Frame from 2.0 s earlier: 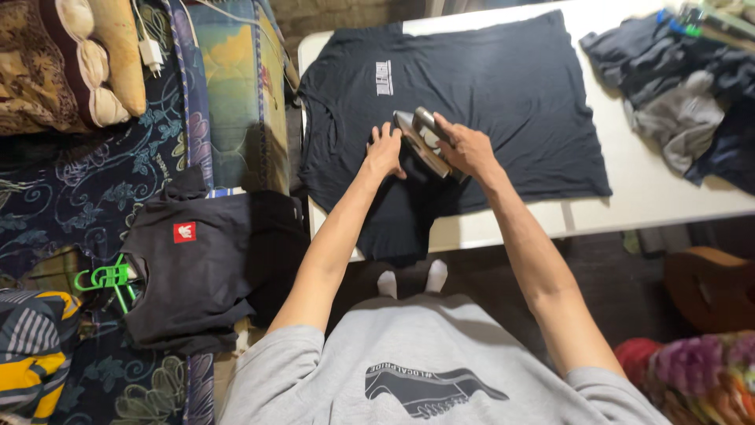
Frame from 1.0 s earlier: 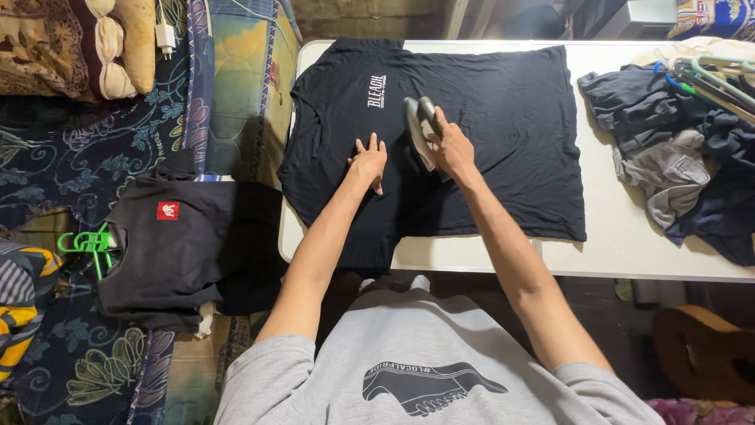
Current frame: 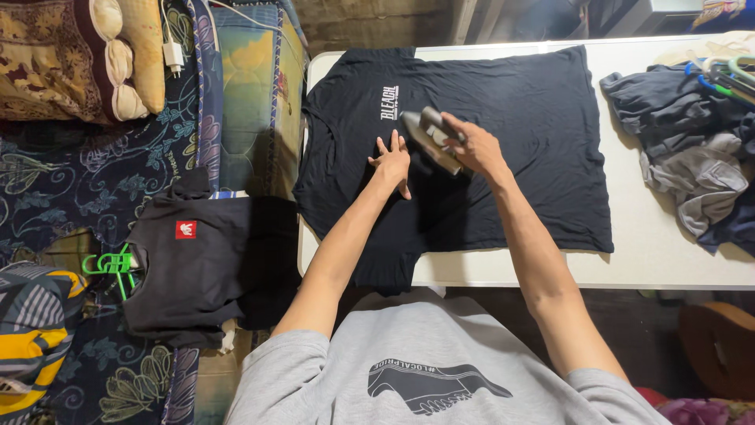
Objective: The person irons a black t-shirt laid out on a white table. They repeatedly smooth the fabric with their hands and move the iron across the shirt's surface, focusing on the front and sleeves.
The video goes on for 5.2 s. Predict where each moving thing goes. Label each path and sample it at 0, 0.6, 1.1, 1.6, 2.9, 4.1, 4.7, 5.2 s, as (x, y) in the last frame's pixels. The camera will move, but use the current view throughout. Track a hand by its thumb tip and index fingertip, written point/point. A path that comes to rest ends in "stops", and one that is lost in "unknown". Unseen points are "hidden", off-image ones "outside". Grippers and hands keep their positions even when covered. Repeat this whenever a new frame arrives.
gray clothes iron: (434, 141) (440, 127) (425, 133) (451, 104) (445, 128) (440, 174) (437, 193) (459, 167)
left hand: (408, 198)/(400, 137) (408, 201)/(400, 139) (393, 164)/(386, 120) (394, 167)/(388, 122) (391, 164)/(385, 120) (387, 191)/(370, 162) (399, 214)/(384, 170) (414, 192)/(403, 163)
right hand: (445, 143)/(444, 113) (451, 127)/(451, 98) (437, 137)/(434, 108) (460, 110)/(470, 82) (458, 134)/(455, 101) (460, 166)/(448, 150) (457, 180)/(447, 167) (486, 169)/(491, 146)

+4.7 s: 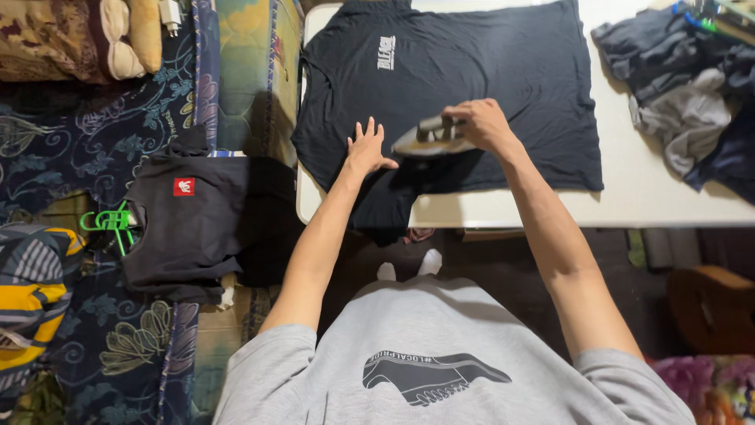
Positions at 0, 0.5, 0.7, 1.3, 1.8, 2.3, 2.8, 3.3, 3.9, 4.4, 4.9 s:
gray clothes iron: (434, 138) (457, 105) (464, 102) (542, 79) (615, 87) (594, 109) (595, 145) stops
black t-shirt with white BLEACH logo: (446, 104) (441, 92) (447, 85) (420, 90) (420, 90) (420, 90) (420, 90) (432, 102) (422, 121) (428, 121) (416, 115)
left hand: (395, 168)/(380, 124) (411, 145)/(399, 113) (425, 133)/(412, 116) (525, 111)/(507, 81) (574, 125)/(571, 72) (545, 134)/(552, 87) (391, 124)/(397, 103) (308, 145)/(292, 125) (293, 81)/(280, 81) (281, 58)/(274, 61) (289, 152)/(273, 149)
right hand: (455, 130)/(445, 115) (484, 114)/(489, 88) (490, 116)/(496, 89) (540, 110)/(562, 90) (573, 127)/(606, 111) (557, 139)/(595, 120) (439, 138)/(446, 134) (357, 140)/(364, 115) (343, 135)/(348, 112) stops

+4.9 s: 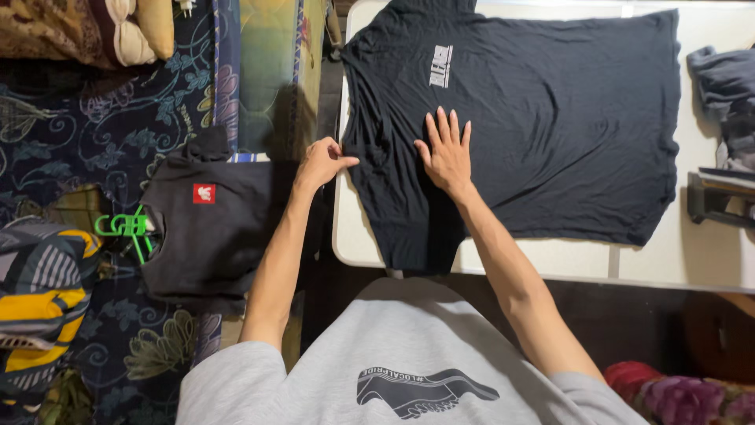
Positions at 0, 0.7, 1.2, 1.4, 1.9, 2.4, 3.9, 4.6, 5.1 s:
black t-shirt with white BLEACH logo: (510, 130) (540, 117) (566, 99) (585, 100) (584, 111) (577, 114) (568, 124) stops
left hand: (354, 162)/(335, 156) (357, 150)/(347, 154) (393, 165)/(368, 151) (411, 169)/(388, 153) (512, 192)/(514, 191) (509, 195)/(510, 195) (521, 155)/(511, 120) (524, 119)/(510, 87) (516, 111)/(497, 79)
right hand: (417, 143)/(430, 115) (440, 168)/(452, 143) (578, 190)/(579, 183) (593, 195)/(595, 186) (648, 200)/(643, 189) (668, 191)/(678, 183) (639, 155)/(673, 136) (623, 103)/(648, 75) (632, 68)/(654, 38)

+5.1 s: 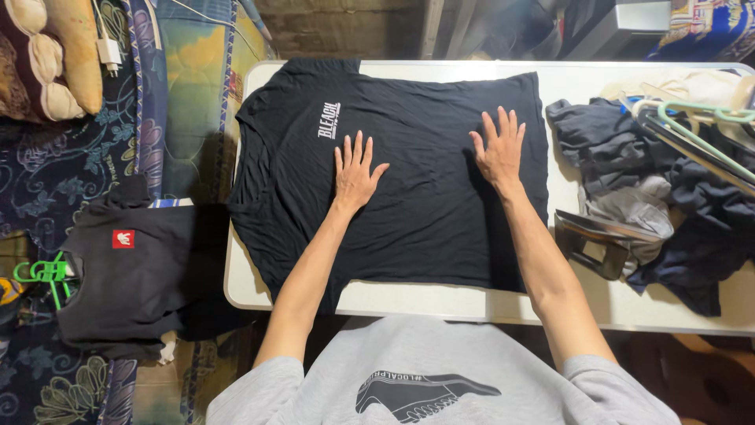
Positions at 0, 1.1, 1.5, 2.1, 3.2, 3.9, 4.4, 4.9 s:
left hand: (385, 167)/(368, 140) (373, 129)/(355, 105) (368, 154)/(350, 126) (303, 104)/(282, 83) (357, 184)/(354, 160) (350, 211)/(343, 187) (340, 205)/(333, 186) (325, 211)/(320, 188)
right hand: (473, 135)/(486, 113) (442, 141)/(454, 115) (375, 134)/(374, 109) (367, 133)/(369, 106) (382, 192)/(394, 163) (390, 203)/(399, 177) (382, 198)/(387, 170) (346, 192)/(342, 170)

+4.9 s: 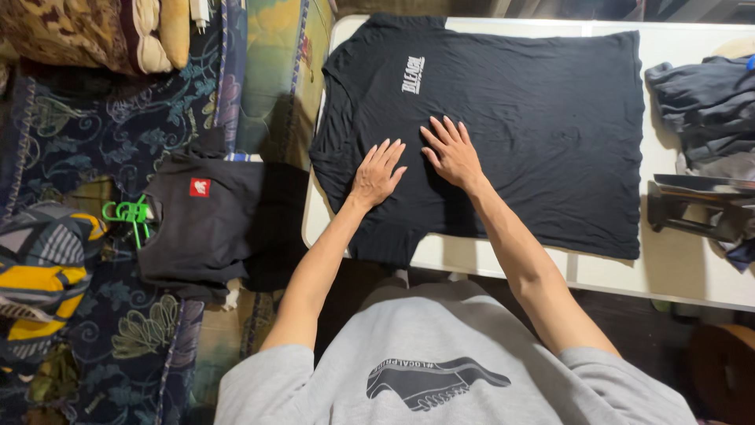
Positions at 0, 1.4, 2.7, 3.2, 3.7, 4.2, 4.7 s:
black t-shirt with white BLEACH logo: (478, 139) (479, 143) (478, 149) (478, 149) (478, 149) (467, 153) (459, 157)
left hand: (403, 171)/(401, 146) (345, 101)/(341, 89) (407, 86)/(403, 66) (399, 72)/(398, 54) (411, 75)/(387, 39) (464, 115)/(451, 76) (421, 92)/(407, 62)
right hand: (425, 153)/(423, 130) (425, 136)/(431, 112) (431, 122)/(448, 96) (436, 112)/(451, 89) (448, 86)/(471, 57) (527, 49)/(532, 48) (500, 48)/(506, 44)

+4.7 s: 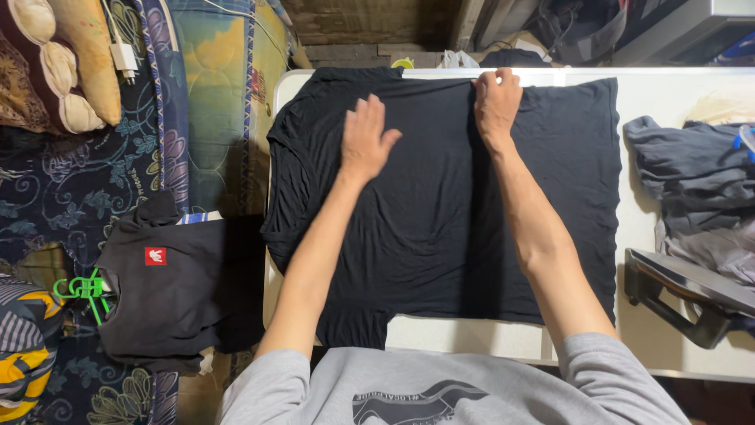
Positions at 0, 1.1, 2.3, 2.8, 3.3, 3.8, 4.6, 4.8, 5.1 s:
gray clothes iron: (687, 296) (687, 296) (687, 296) (687, 296) (687, 296) (731, 254) (439, 303) (443, 294) (499, 273)
black t-shirt with white BLEACH logo: (444, 201) (475, 191) stops
left hand: (397, 135)/(378, 105) (431, 168)/(415, 136) (378, 186)/(356, 163) (407, 220)/(395, 193) (418, 223)/(398, 193) (425, 241)/(391, 213) (391, 214)/(385, 190) (399, 215)/(388, 192) (408, 220)/(387, 194)
right hand: (475, 82)/(481, 79) (564, 131)/(583, 107) (501, 190)/(519, 161) (517, 224)/(539, 200) (559, 237)/(582, 216) (664, 225)/(701, 226) (427, 217)/(423, 190) (432, 219)/(426, 188) (487, 209)/(494, 174)

